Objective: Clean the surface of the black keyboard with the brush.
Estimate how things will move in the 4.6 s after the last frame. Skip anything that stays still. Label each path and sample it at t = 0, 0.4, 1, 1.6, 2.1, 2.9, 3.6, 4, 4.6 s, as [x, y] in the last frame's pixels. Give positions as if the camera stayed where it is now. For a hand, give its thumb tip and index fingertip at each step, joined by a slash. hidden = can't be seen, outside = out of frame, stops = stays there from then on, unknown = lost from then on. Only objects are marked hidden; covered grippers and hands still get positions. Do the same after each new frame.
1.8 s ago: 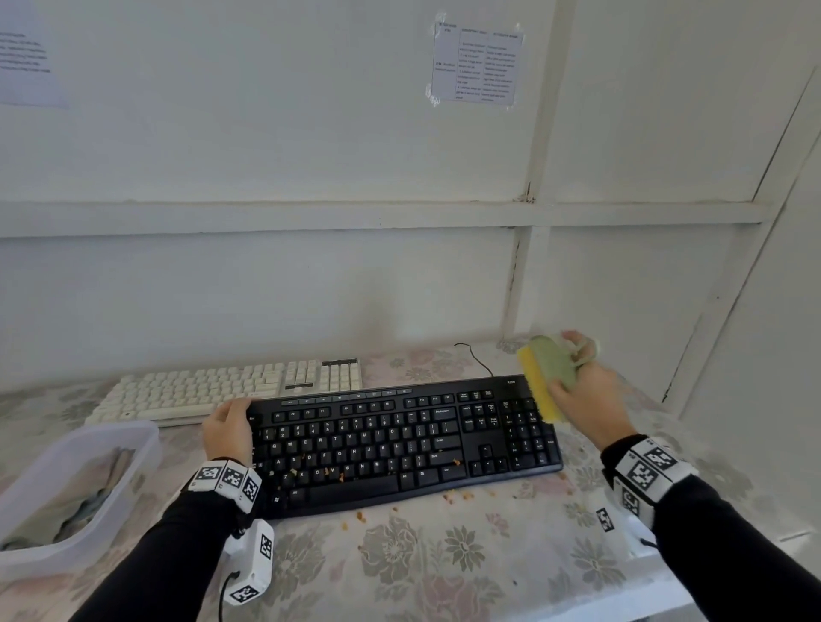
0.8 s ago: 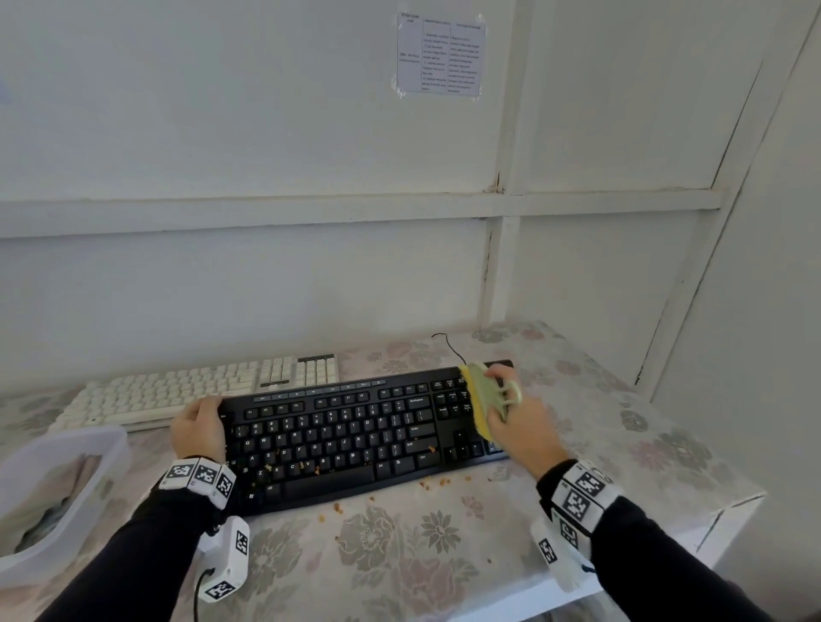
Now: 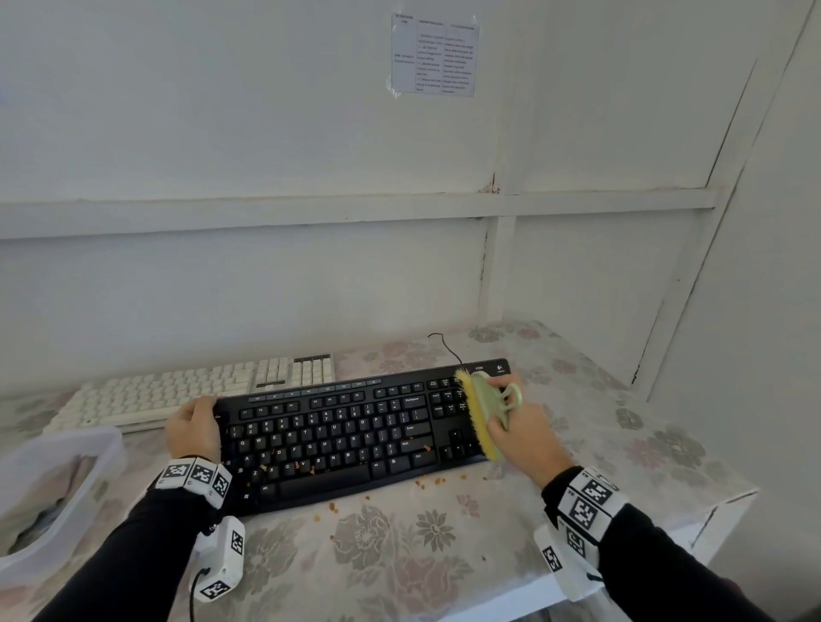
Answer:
pale green brush with yellow bristles: [482, 410] [496, 372] [504, 407] [502, 399] [499, 380] [512, 438] [513, 385] [517, 432] [519, 427]
right hand: [496, 414]/[488, 384] [503, 370]/[503, 344] [510, 373]/[507, 371] [514, 366]/[519, 383] [511, 369]/[518, 385] [523, 410]/[529, 418] [518, 379]/[533, 380] [524, 422]/[522, 419] [524, 402]/[526, 410]

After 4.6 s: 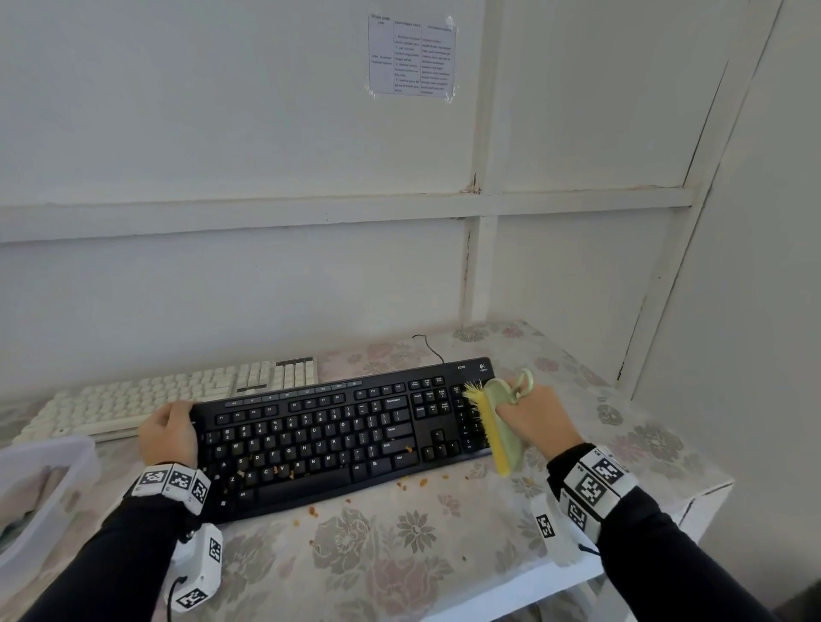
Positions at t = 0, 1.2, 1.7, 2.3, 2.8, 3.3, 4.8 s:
pale green brush with yellow bristles: [499, 426] [505, 407] [473, 442] [408, 431] [380, 418] [379, 397] [360, 383]
right hand: [504, 401]/[506, 408] [508, 382]/[509, 396] [476, 410]/[456, 396] [418, 419]/[396, 394] [386, 417]/[372, 389] [386, 398]/[380, 380] [366, 375]/[362, 350]

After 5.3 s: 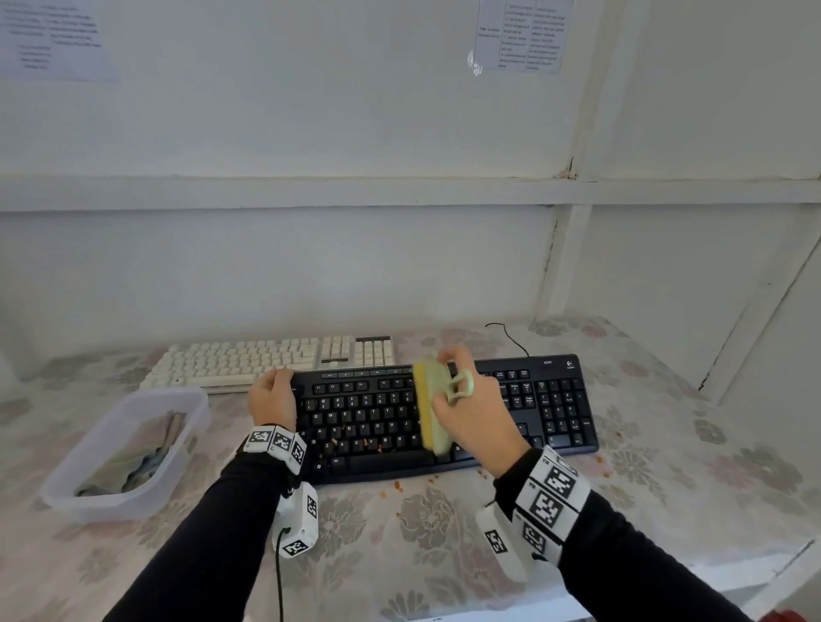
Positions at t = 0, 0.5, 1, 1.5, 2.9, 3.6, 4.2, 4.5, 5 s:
pale green brush with yellow bristles: [434, 405] [408, 436] [389, 440] [380, 438] [451, 368] [377, 401] [343, 424] [340, 397] [319, 437]
right hand: [437, 388]/[434, 363] [406, 410]/[399, 386] [393, 421]/[381, 397] [388, 424]/[370, 401] [459, 370]/[448, 349] [378, 403]/[364, 384] [350, 414]/[334, 403] [351, 392]/[336, 383] [330, 424]/[312, 412]

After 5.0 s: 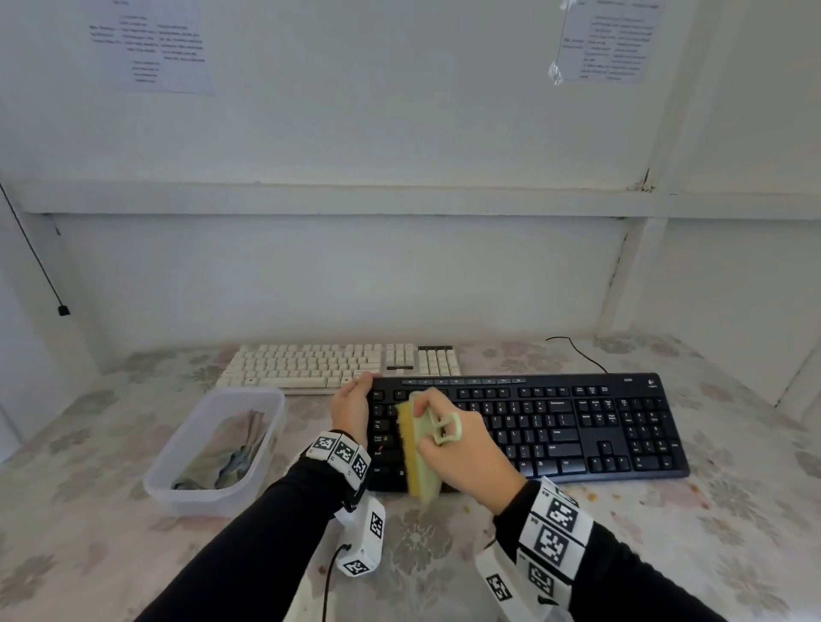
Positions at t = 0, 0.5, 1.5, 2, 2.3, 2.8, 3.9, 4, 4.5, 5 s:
pale green brush with yellow bristles: [419, 446] [415, 457] [420, 455] [433, 392] [424, 426] [399, 395] [544, 374] [491, 373] [454, 381] [608, 379]
left hand: [370, 377]/[383, 382] [370, 377]/[383, 381] [371, 375]/[390, 391] [370, 370]/[391, 394] [371, 370]/[379, 377] [368, 376]/[385, 388] [370, 371]/[381, 382] [368, 372]/[380, 374] [365, 374]/[365, 374] [363, 371]/[368, 372]
right hand: [427, 433]/[414, 421] [422, 440]/[404, 428] [434, 465]/[418, 449] [439, 389]/[426, 345] [424, 410]/[413, 385] [395, 390]/[386, 355] [562, 370]/[552, 376] [506, 373]/[491, 374] [470, 379]/[467, 382] [628, 381]/[633, 377]

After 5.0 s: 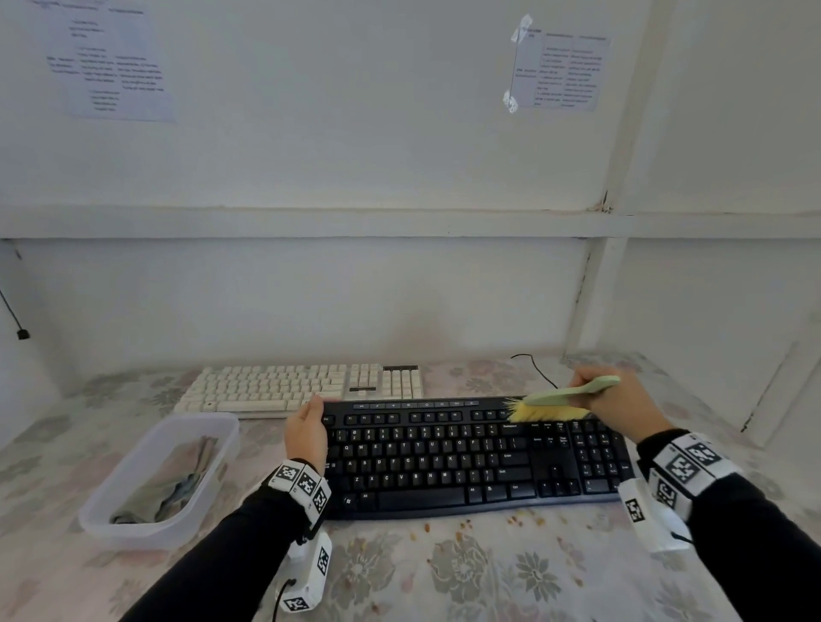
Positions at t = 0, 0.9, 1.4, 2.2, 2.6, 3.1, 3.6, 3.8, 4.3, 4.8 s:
pale green brush with yellow bristles: [554, 403] [341, 398] [453, 403] [500, 373] [338, 423] [388, 434] [533, 424] [581, 420] [601, 390] [367, 434]
left hand: [314, 396]/[322, 396] [311, 412]/[322, 407] [314, 401]/[323, 402] [316, 396]/[329, 404] [313, 401]/[338, 406] stops
right hand: [574, 404]/[575, 402] [353, 393]/[343, 386] [472, 398]/[473, 400] [501, 376]/[494, 364] [355, 423]/[338, 415] [416, 427]/[405, 433] [562, 418]/[556, 425] [613, 414]/[606, 418] [641, 399]/[615, 391] [392, 433]/[369, 431]

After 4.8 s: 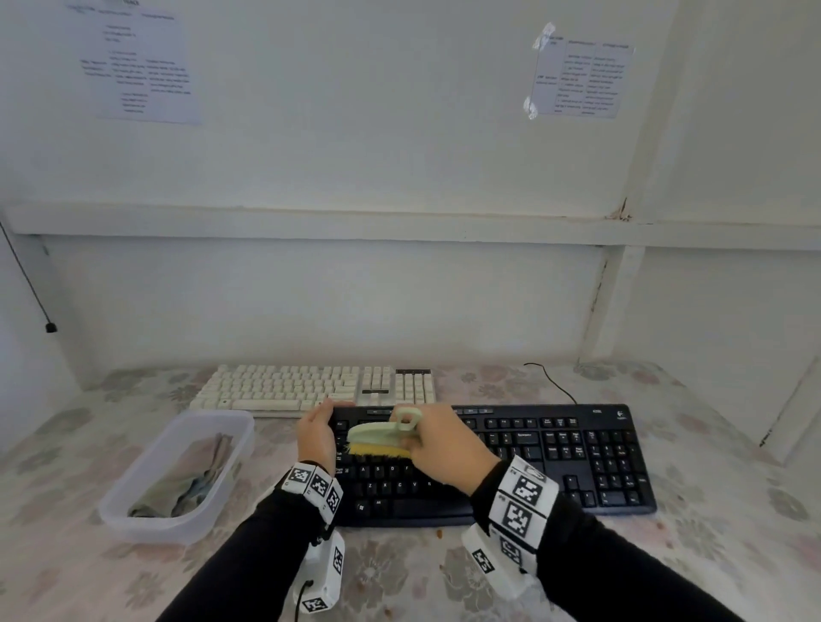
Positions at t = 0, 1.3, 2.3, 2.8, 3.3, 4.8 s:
pale green brush with yellow bristles: [382, 437] [546, 441] [644, 448] [564, 417] [581, 467] [599, 409]
right hand: [408, 437]/[385, 435] [581, 439]/[553, 440] [694, 448]/[670, 449] [578, 418]/[576, 372] [585, 436]/[570, 410] [604, 417]/[602, 403]

